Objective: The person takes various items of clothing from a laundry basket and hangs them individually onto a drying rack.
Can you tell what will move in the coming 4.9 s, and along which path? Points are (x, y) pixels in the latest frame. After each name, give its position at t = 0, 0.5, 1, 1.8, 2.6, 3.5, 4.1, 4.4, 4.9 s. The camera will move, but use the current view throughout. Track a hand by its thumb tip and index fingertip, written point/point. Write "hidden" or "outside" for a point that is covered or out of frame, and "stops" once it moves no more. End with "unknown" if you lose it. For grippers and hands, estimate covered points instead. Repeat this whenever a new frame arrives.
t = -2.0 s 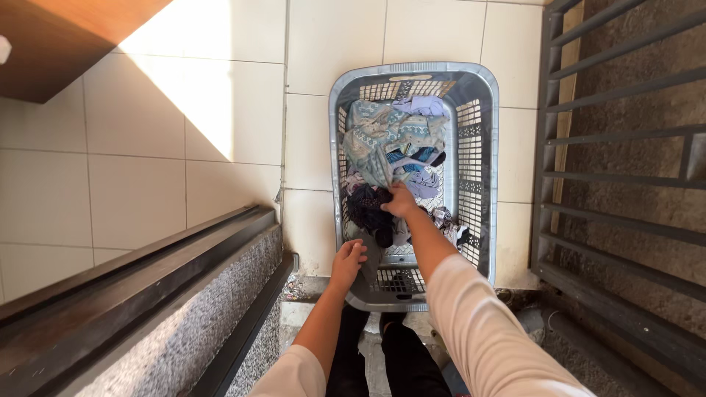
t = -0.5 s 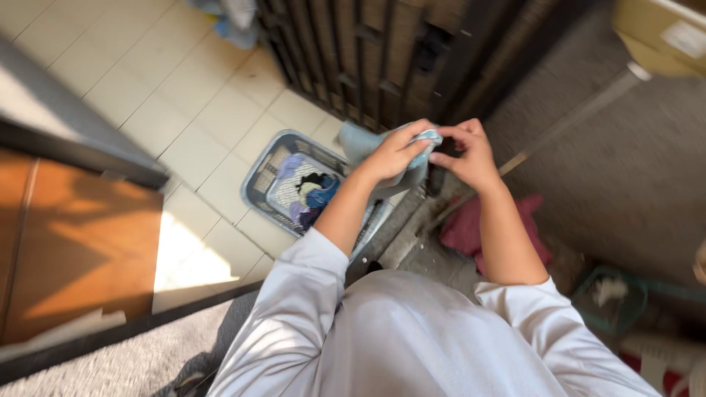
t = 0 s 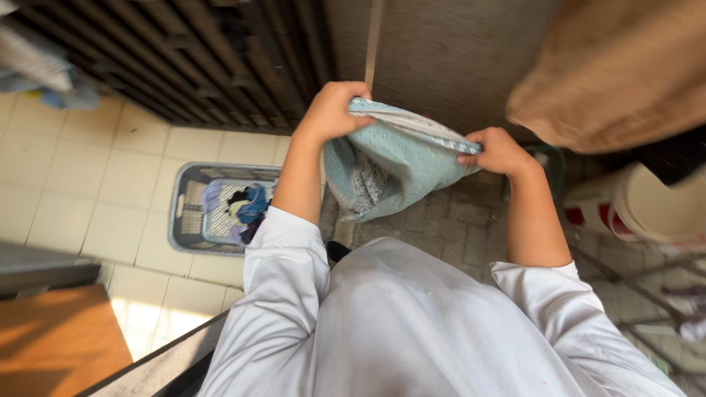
light teal patterned cloth: (392, 157) (540, 202) (581, 225) (562, 230) (563, 214) (564, 207) (563, 204) (560, 214) (548, 246)
left hand: (373, 122)/(364, 107) (520, 199)/(522, 158) (569, 168)/(564, 169) (626, 215)/(628, 205) (590, 129)/(613, 114) (507, 74)/(526, 70) (495, 72)/(510, 66) (507, 87)/(520, 85) (563, 177)/(575, 181)
right hand: (458, 161)/(458, 150) (593, 185)/(589, 176) (626, 234)/(649, 230) (610, 229)/(624, 223) (595, 280)/(613, 277) outside outside outside (650, 254)/(654, 245)

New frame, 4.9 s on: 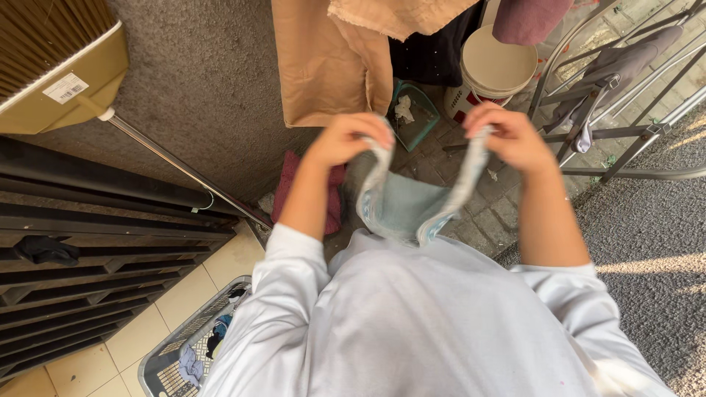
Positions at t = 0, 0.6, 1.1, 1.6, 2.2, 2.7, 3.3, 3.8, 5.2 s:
light teal patterned cloth: (414, 201) (426, 172) (473, 117) (476, 115) (456, 135) (454, 140) (453, 160) (418, 136) (450, 140)
left hand: (374, 147)/(381, 144) (417, 150)/(422, 140) (409, 108)/(394, 97) (424, 72)/(415, 54) (395, 93)/(388, 73) (398, 102)/(378, 85) (472, 116)/(470, 112) (434, 59)/(434, 50) (470, 30)/(484, 33)
right hand: (480, 143)/(473, 137) (452, 127)/(453, 118) (580, 84)/(587, 78) (562, 106)/(569, 95) (557, 110)/(559, 97) (555, 102)/(555, 90) (492, 127)/(509, 119) (442, 167)/(454, 166) (490, 189)/(477, 187)

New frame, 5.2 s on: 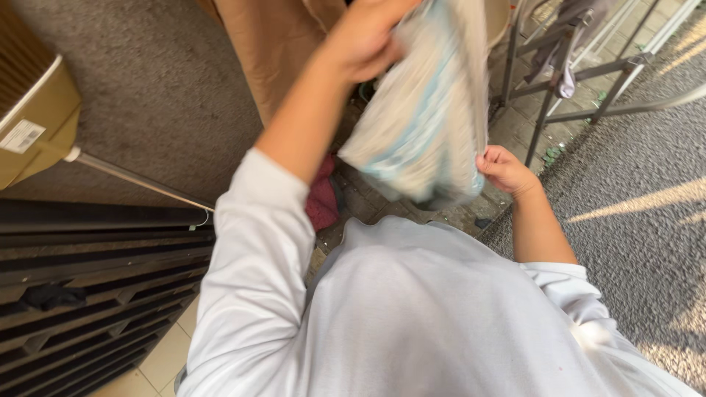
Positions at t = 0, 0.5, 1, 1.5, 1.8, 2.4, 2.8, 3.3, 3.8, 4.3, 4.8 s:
light teal patterned cloth: (425, 116) (454, 193) (427, 169) (487, 78) (482, 52) outside outside outside outside outside outside
left hand: outside (415, 167)/(421, 163) (398, 113)/(401, 121) (425, 27)/(426, 29) (436, 12)/(430, 17) outside outside outside outside outside outside
right hand: (476, 158)/(463, 157) (523, 148)/(517, 148) (519, 136)/(517, 142) (552, 56)/(554, 48) outside outside outside outside outside outside outside

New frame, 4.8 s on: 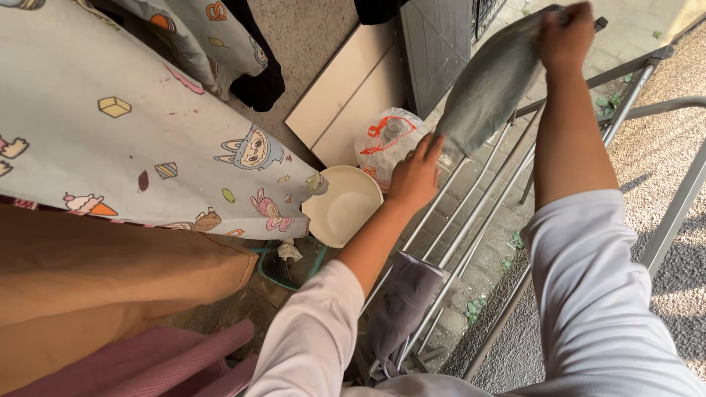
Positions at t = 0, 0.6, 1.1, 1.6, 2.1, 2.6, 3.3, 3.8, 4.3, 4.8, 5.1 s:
light teal patterned cloth: (493, 83) (465, 87) (482, 98) hidden hidden hidden hidden hidden hidden hidden hidden
left hand: (438, 172)/(440, 134) (437, 155)/(444, 129) (413, 190)/(411, 166) (279, 346)/(277, 327) outside outside outside outside outside outside outside
right hand: (553, 20)/(568, 9) (494, 74)/(459, 87) (442, 117)/(466, 92) (298, 312)/(287, 296) outside outside outside outside outside outside outside

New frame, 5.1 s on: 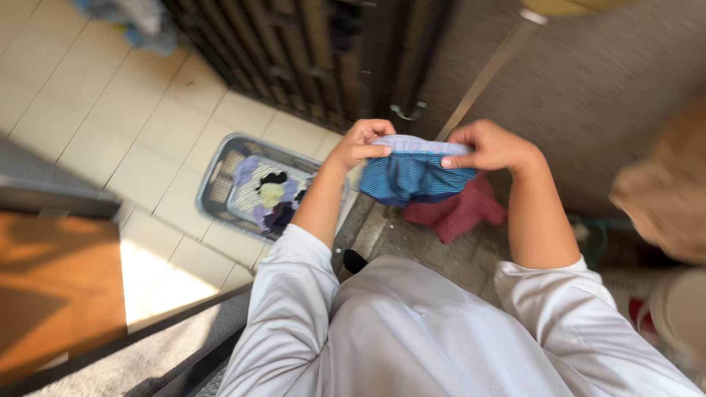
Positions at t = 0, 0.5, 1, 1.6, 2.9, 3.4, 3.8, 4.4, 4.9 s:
blue striped underwear: (415, 172) (588, 267) (591, 341) outside outside outside outside hidden hidden
left hand: (390, 154)/(392, 147) (519, 228)/(521, 215) (576, 273)/(582, 276) outside outside outside outside (605, 303)/(606, 289) (396, 242)/(400, 247)
right hand: (444, 163)/(446, 157) (639, 319)/(645, 316) outside outside outside outside outside (652, 335)/(645, 314) (429, 254)/(423, 244)

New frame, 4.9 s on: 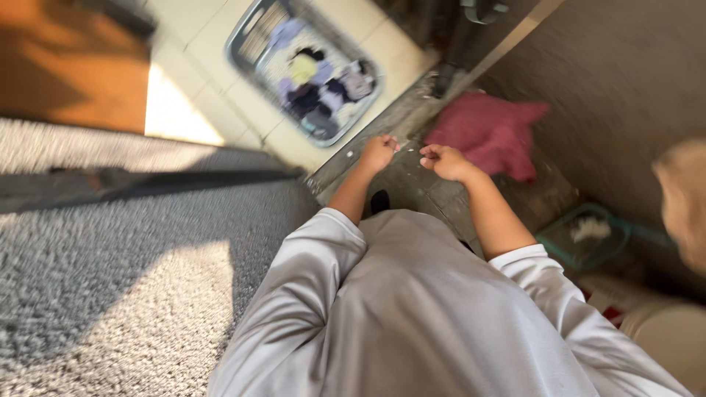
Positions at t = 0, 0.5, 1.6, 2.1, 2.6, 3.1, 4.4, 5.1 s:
bunch of navy, black and pink small garments: (334, 96) (334, 96) (343, 93) (326, 64) (302, 36) (339, 10) (625, 312) outside
gray striped underwear with lavender waistband: (356, 81) (356, 81) (360, 78) (310, 39) outside outside outside outside
left hand: (396, 138)/(398, 145) (340, 136)/(337, 133) (338, 131)/(338, 129) (324, 83)/(319, 96) (303, 40)/(278, 40) (323, 13)/outside (623, 301)/(666, 308) outside
right hand: (424, 162)/(424, 152) (368, 118)/(369, 114) (358, 97)/(352, 87) (341, 78)/(339, 66) (321, 5)/(320, 6) outside outside outside

